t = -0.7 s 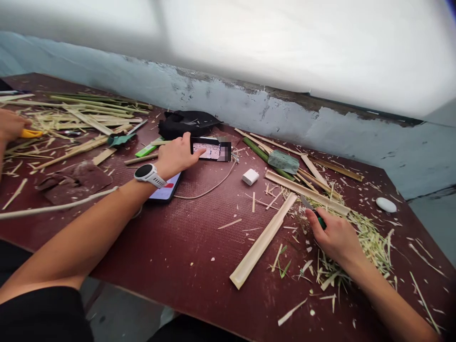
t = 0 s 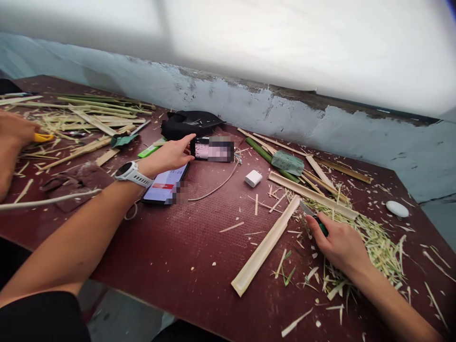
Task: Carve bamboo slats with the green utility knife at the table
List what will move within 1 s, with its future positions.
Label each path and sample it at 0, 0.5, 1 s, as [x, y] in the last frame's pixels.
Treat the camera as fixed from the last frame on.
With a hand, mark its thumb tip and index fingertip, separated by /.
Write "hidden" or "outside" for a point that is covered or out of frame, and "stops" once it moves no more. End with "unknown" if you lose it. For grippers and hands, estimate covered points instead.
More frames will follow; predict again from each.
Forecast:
left hand: [193, 157]/[195, 135] [195, 156]/[196, 135] [196, 142]/[195, 138]

